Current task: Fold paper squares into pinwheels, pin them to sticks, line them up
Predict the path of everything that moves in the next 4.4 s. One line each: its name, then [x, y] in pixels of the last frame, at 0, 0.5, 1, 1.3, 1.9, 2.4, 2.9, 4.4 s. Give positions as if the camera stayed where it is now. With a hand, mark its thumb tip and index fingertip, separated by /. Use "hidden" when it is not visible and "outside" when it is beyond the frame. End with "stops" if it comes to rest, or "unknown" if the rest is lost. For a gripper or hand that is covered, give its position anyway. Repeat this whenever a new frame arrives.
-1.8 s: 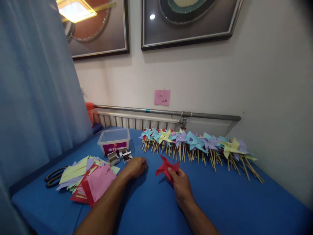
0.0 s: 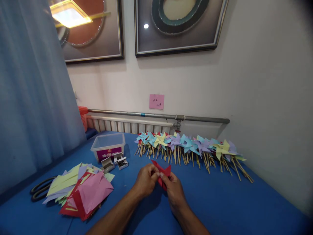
left hand: [157, 173]/[157, 176] [157, 174]/[157, 176] [156, 174]/[156, 176] [156, 174]/[156, 176] [158, 168]/[154, 171] [160, 175]/[158, 175] [159, 175]/[158, 175] [116, 135]/[113, 135]

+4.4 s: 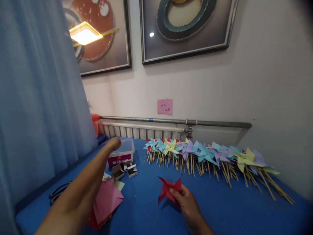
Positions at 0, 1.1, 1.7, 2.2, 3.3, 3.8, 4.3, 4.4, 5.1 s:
red paper pinwheel: [169, 189] [172, 188] [176, 182] [183, 179] [181, 181] stops
wooden stick: hidden [146, 166] [155, 171] [159, 176] [170, 186] stops
left hand: [125, 142]/[123, 142] [147, 158]/[145, 158] [149, 168]/[154, 163] unknown
right hand: [168, 186]/[168, 184] [170, 185]/[170, 182] [174, 183]/[178, 184] [181, 179]/[185, 181] [180, 181]/[182, 180] stops

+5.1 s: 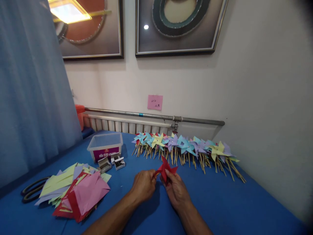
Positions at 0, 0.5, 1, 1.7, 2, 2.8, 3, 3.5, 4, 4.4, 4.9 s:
red paper pinwheel: [165, 168] [165, 168] [165, 169] [165, 169] [165, 169] [167, 170] [167, 169] [167, 170] [166, 170] [166, 170] [156, 155]
wooden stick: [156, 174] [156, 174] [156, 174] [157, 177] [157, 178] [160, 178] [161, 179] [160, 180] [160, 181] [160, 181] [155, 171]
left hand: [153, 177]/[156, 181] [153, 176]/[155, 182] [154, 177]/[156, 182] [155, 178]/[158, 183] [157, 177]/[158, 180] [158, 180]/[159, 183] [158, 182]/[158, 185] [156, 184]/[158, 187] [155, 187]/[158, 189] [155, 187]/[158, 189] [159, 174]/[154, 175]

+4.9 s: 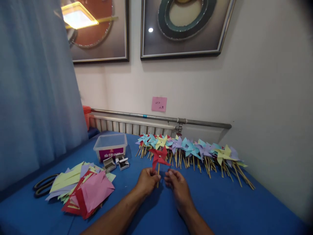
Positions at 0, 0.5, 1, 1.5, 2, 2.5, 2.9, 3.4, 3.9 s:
red paper pinwheel: [159, 157] [156, 154] [158, 158] [158, 155] [158, 156] [208, 159] [253, 161] [241, 156] [234, 156]
wooden stick: [158, 172] [157, 169] [158, 169] [158, 166] [159, 169] [211, 175] [257, 180] [245, 173] [240, 172]
left hand: [163, 176]/[157, 177] [162, 173]/[157, 174] [163, 175]/[158, 176] [163, 174]/[158, 176] [164, 174]/[159, 178] [171, 192]/[168, 194] [168, 197]/[171, 202] stops
right hand: [167, 170]/[167, 171] [158, 179]/[159, 181] [159, 179]/[159, 182] [159, 179]/[159, 182] [160, 181]/[160, 184] [211, 185]/[209, 188] [259, 187]/[254, 188] [250, 180]/[246, 181] [247, 179]/[243, 180]

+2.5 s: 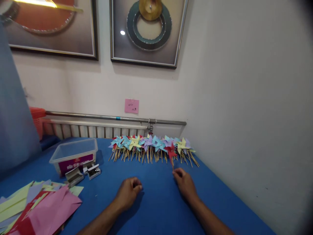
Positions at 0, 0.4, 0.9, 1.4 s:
red paper pinwheel: [171, 151] [198, 147] [192, 145] [188, 145]
wooden stick: [173, 163] [200, 159] [194, 156] [192, 156]
left hand: [143, 186]/[140, 189] [141, 192]/[143, 195] stops
right hand: [173, 171]/[172, 174] [201, 165]/[199, 166] [197, 161]/[195, 162] [195, 160]/[193, 162]

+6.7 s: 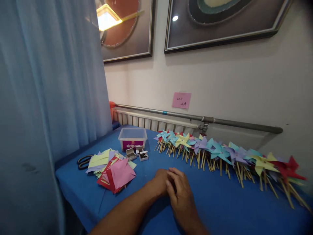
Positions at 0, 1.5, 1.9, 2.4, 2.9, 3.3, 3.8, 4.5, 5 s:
pink paper square: [122, 173] [122, 173] [124, 172] [125, 176] [161, 154] [193, 174] [185, 174] [185, 175] [182, 178]
right hand: [169, 181]/[166, 173] [168, 181]/[166, 179] [169, 181]/[166, 180] [169, 181]/[166, 180] [182, 170]/[172, 168] [194, 173]/[193, 174] [187, 171]/[181, 168] [191, 170]/[184, 167] [184, 172]/[180, 171]

